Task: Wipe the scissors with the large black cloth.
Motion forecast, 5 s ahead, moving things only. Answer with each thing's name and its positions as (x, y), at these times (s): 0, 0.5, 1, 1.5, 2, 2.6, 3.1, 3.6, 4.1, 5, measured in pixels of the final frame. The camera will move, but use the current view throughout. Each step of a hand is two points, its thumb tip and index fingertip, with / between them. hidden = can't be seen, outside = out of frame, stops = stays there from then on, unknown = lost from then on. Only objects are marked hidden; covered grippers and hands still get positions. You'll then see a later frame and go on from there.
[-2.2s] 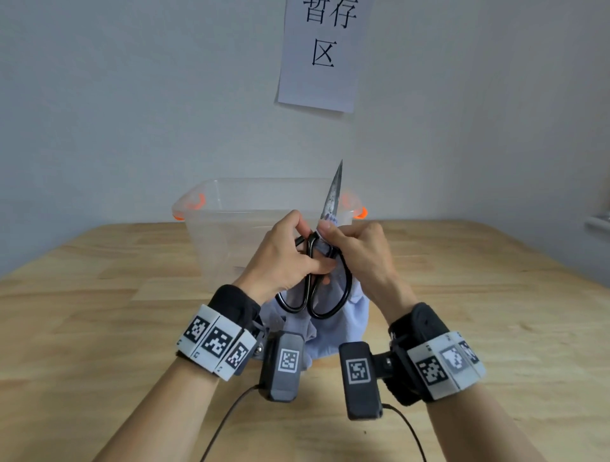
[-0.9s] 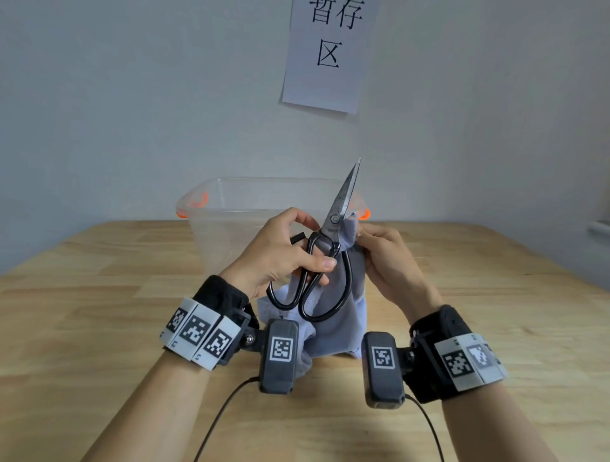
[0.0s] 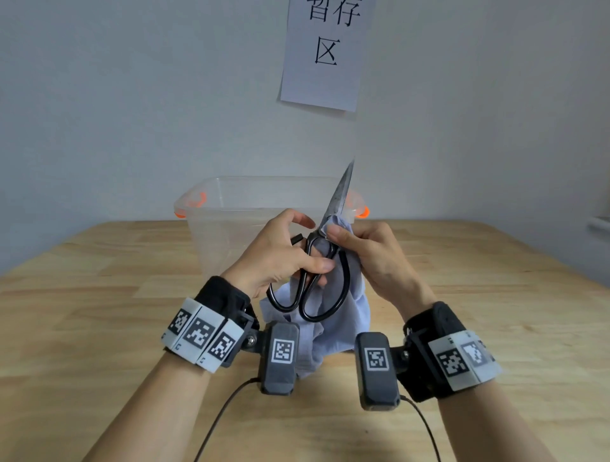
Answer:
black-handled metal scissors: (324, 239) (327, 240) (326, 242) (329, 245) (335, 251) (323, 244) (325, 249) (330, 252) (336, 254) (331, 253)
light blue cloth: (335, 310) (338, 306) (345, 306) (343, 310) (350, 303) (353, 299) (350, 307) (353, 308) (354, 308) (355, 300)
left hand: (328, 268)/(314, 230) (331, 270)/(315, 227) (338, 280)/(318, 239) (328, 284)/(319, 260) (337, 287)/(326, 262) (328, 272)/(313, 254) (337, 280)/(320, 262) (338, 285)/(324, 272) (344, 292)/(328, 277) (334, 285)/(320, 274)
right hand: (329, 225)/(329, 252) (341, 219)/(325, 237) (327, 222)/(348, 248) (336, 217)/(349, 247) (347, 212)/(350, 242) (345, 215)/(350, 247) (324, 233)/(337, 257) (335, 224)/(346, 255) (347, 214)/(369, 251) (335, 221)/(359, 252)

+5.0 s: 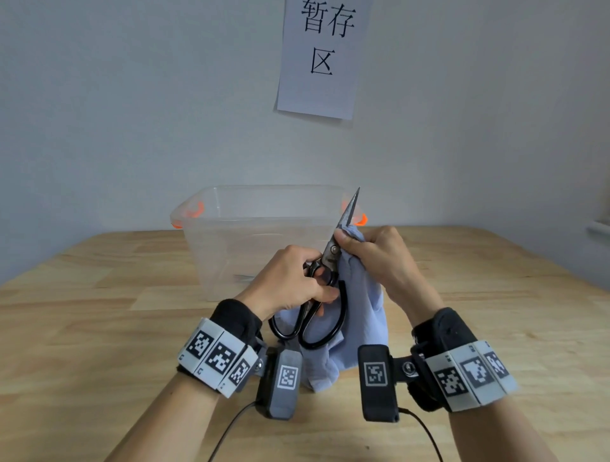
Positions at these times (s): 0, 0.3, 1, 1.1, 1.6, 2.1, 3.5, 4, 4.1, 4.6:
black-handled metal scissors: (329, 262) (331, 264) (340, 275) (342, 275) (329, 266) (321, 255) (322, 257) (324, 260) (325, 260) (334, 267)
light blue cloth: (354, 310) (356, 314) (365, 303) (366, 300) (364, 294) (350, 303) (352, 306) (348, 307) (349, 308) (356, 303)
left hand: (332, 295)/(317, 284) (334, 299)/(319, 286) (342, 309)/(326, 294) (344, 312)/(327, 294) (335, 298)/(315, 285) (330, 283)/(315, 275) (328, 290)/(308, 276) (331, 294)/(309, 280) (332, 296)/(311, 281) (343, 301)/(319, 283)
right hand: (333, 230)/(357, 260) (344, 223)/(370, 257) (361, 216)/(390, 251) (365, 213)/(390, 250) (364, 214)/(388, 242) (340, 249)/(338, 248) (327, 235)/(323, 260) (331, 229)/(330, 258) (333, 229)/(332, 259) (343, 225)/(338, 245)

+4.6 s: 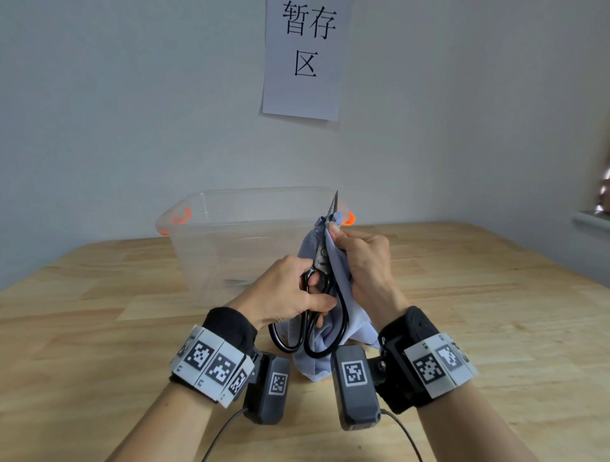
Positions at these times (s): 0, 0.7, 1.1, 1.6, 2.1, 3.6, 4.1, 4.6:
black-handled metal scissors: (321, 268) (335, 277) (339, 280) (344, 286) (329, 272) (338, 279) (343, 282) (346, 286)
light blue cloth: (345, 303) (353, 288) (355, 285) (362, 276) (361, 280) (353, 282) (358, 281) (361, 280)
left hand: (331, 301)/(307, 285) (343, 315)/(319, 296) (344, 320)/(323, 299) (352, 328)/(328, 307) (334, 306)/(314, 288) (346, 313)/(324, 299) (348, 317)/(331, 305) (352, 322)/(331, 308)
right hand: (328, 225)/(325, 246) (344, 220)/(336, 234) (351, 216)/(342, 229) (364, 211)/(356, 218) (364, 213)/(354, 224) (344, 216)/(344, 234) (355, 212)/(352, 228) (360, 211)/(357, 227)

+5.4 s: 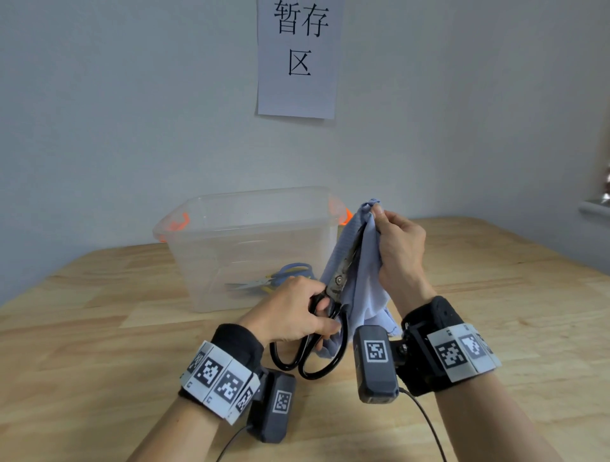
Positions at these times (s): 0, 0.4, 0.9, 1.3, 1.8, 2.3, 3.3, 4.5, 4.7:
black-handled metal scissors: (335, 290) (318, 273) (310, 264) (305, 266) (309, 268) (309, 269) (317, 271) (323, 276) (325, 277)
light blue cloth: (363, 276) (359, 281) (348, 303) (339, 305) (340, 305) (340, 303) (341, 297) (345, 291) (346, 290)
left hand: (337, 326)/(315, 311) (322, 307)/(301, 293) (318, 295)/(295, 283) (315, 297)/(296, 284) (322, 298)/(297, 289) (320, 301)/(297, 287) (326, 301)/(301, 285) (330, 311)/(308, 295) (331, 311)/(308, 295)
right hand: (373, 207)/(363, 215) (369, 210)/(357, 220) (325, 247)/(327, 242) (323, 259)/(309, 245) (318, 250)/(313, 244) (314, 241)/(313, 245) (314, 235)/(323, 253) (329, 224)/(326, 230) (333, 222)/(328, 229)

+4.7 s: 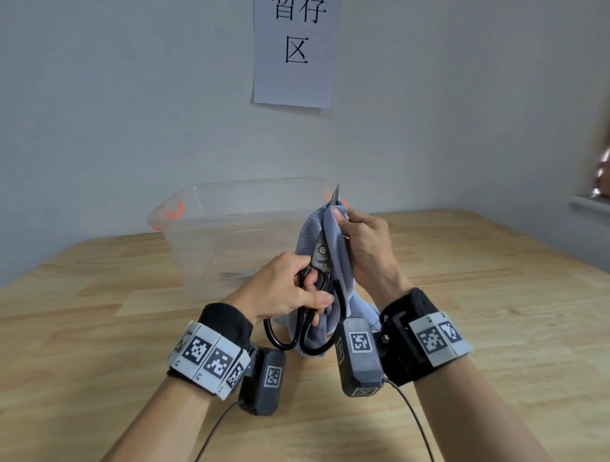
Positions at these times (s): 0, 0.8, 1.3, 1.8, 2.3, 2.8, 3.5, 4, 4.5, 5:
black-handled metal scissors: (320, 265) (329, 271) (325, 275) (315, 273) (308, 262) (312, 268) (322, 274) (325, 274) (322, 273) (312, 262)
light blue cloth: (341, 278) (343, 265) (345, 256) (348, 251) (339, 271) (340, 274) (348, 269) (350, 264) (357, 264) (339, 265)
left hand: (326, 298)/(304, 282) (334, 307)/(312, 289) (329, 311)/(308, 292) (316, 305)/(296, 288) (312, 293)/(291, 281) (315, 299)/(296, 285) (327, 308)/(305, 293) (329, 309)/(306, 294) (326, 305)/(305, 290) (319, 291)/(297, 280)
right hand: (329, 211)/(324, 218) (345, 206)/(338, 214) (353, 199)/(349, 210) (373, 195)/(367, 193) (330, 223)/(329, 211) (322, 218)/(319, 215) (338, 209)/(332, 214) (351, 202)/(347, 209) (365, 203)/(357, 208) (332, 211)/(324, 206)

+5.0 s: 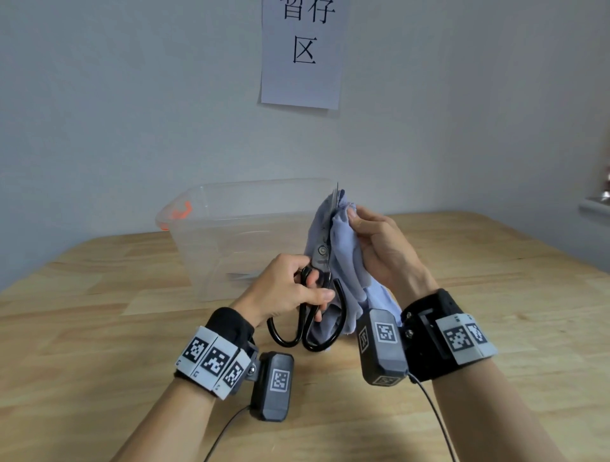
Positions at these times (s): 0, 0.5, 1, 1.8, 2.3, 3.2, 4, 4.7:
black-handled metal scissors: (320, 265) (327, 273) (334, 278) (333, 278) (318, 261) (308, 253) (315, 261) (322, 269)
light blue cloth: (347, 268) (353, 276) (359, 267) (358, 266) (357, 274) (358, 296) (348, 272) (347, 274)
left hand: (326, 294)/(305, 283) (332, 307)/(309, 292) (339, 314)/(316, 297) (335, 314)/(313, 297) (324, 294)/(302, 283) (319, 282)/(296, 274) (322, 293)/(299, 282) (332, 304)/(305, 288)
right hand: (341, 214)/(333, 208) (336, 217)/(330, 219) (352, 213)/(354, 215) (362, 211)/(364, 210) (355, 219)/(349, 219) (327, 268)/(332, 267) (334, 225)/(329, 217) (327, 215)/(324, 232)

